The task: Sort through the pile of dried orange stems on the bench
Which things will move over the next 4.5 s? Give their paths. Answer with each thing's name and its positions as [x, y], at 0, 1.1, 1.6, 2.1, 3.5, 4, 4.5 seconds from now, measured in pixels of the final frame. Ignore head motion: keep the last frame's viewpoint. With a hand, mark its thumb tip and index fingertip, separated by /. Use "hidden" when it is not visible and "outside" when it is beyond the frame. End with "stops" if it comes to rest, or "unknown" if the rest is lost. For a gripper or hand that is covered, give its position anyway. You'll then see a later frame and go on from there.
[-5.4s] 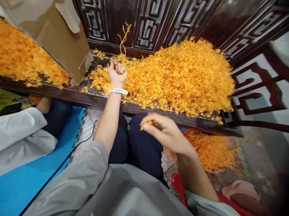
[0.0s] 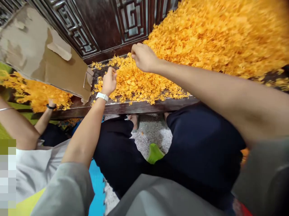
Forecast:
orange flowering sprig: hidden [66, 43] [55, 13] outside [121, 48] [130, 36] [154, 0]
left hand: [119, 74]/[116, 74] [33, 37]/[40, 40] unknown
right hand: [134, 56]/[131, 57] [134, 73]/[135, 71] [138, 57]/[142, 57] [136, 56]/[142, 53] [129, 55]/[133, 33] [128, 27]/[133, 37] outside/[150, 26]

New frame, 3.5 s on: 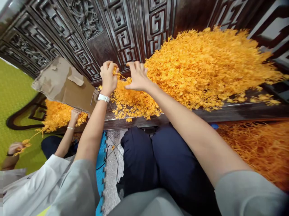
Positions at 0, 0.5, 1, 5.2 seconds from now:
orange flowering sprig: [120, 78] [126, 70] [137, 55] hidden
left hand: [121, 70]/[117, 70] [128, 85]/[124, 84] [122, 93]/[120, 89] [154, 92]/[151, 92]
right hand: [126, 82]/[128, 68] [123, 66]/[128, 71] [131, 56]/[137, 66] unknown

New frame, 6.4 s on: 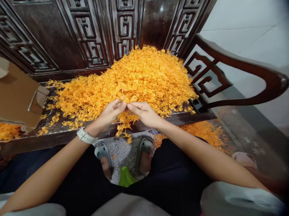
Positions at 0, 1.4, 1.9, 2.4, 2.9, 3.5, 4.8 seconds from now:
orange flowering sprig: [125, 117] [101, 124] [107, 136] [106, 126] [101, 118] [115, 129] [124, 128]
left hand: [126, 101]/[127, 102] [95, 92]/[99, 98] [112, 113]/[107, 114] [107, 104]/[103, 110] [101, 103]/[99, 109] [113, 118]/[118, 120] [118, 99]/[113, 108]
right hand: [126, 107]/[129, 115] [146, 89]/[135, 103] [106, 136]/[123, 138] [143, 80]/[135, 91] [133, 194]/[135, 187] [121, 128]/[134, 123] [125, 101]/[133, 106]

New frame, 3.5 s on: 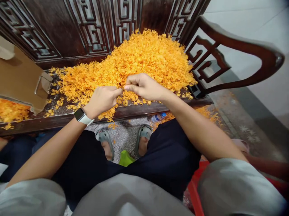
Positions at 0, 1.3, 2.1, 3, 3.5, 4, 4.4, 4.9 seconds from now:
orange flowering sprig: [115, 102] [124, 102] [120, 105] [106, 84] [117, 84] [110, 85] [94, 78] [105, 79]
left hand: [114, 96]/[118, 99] [118, 74]/[113, 82] [118, 81]/[115, 84] [92, 51]/[101, 58] [122, 69]/[122, 74] unknown
right hand: [120, 89]/[132, 92] [125, 74]/[132, 81] unknown

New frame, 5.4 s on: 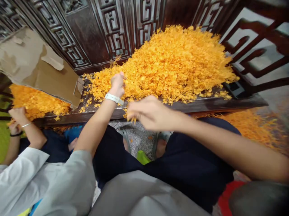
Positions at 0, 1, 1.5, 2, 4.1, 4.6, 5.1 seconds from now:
orange flowering sprig: [122, 78] [123, 65] [113, 66] [113, 70] [121, 60] [120, 57] [119, 76]
left hand: [124, 69]/[121, 75] [127, 65]/[122, 73] [118, 55]/[117, 65] [118, 65]/[115, 70] [127, 55]/[123, 63] [126, 52]/[124, 61] [117, 68]/[115, 68]
right hand: [131, 120]/[130, 124] [131, 92]/[130, 97] [148, 63]/[147, 61] [125, 103]/[120, 104] [122, 108]/[127, 112] [152, 49]/[148, 62] [115, 157]/[127, 155]

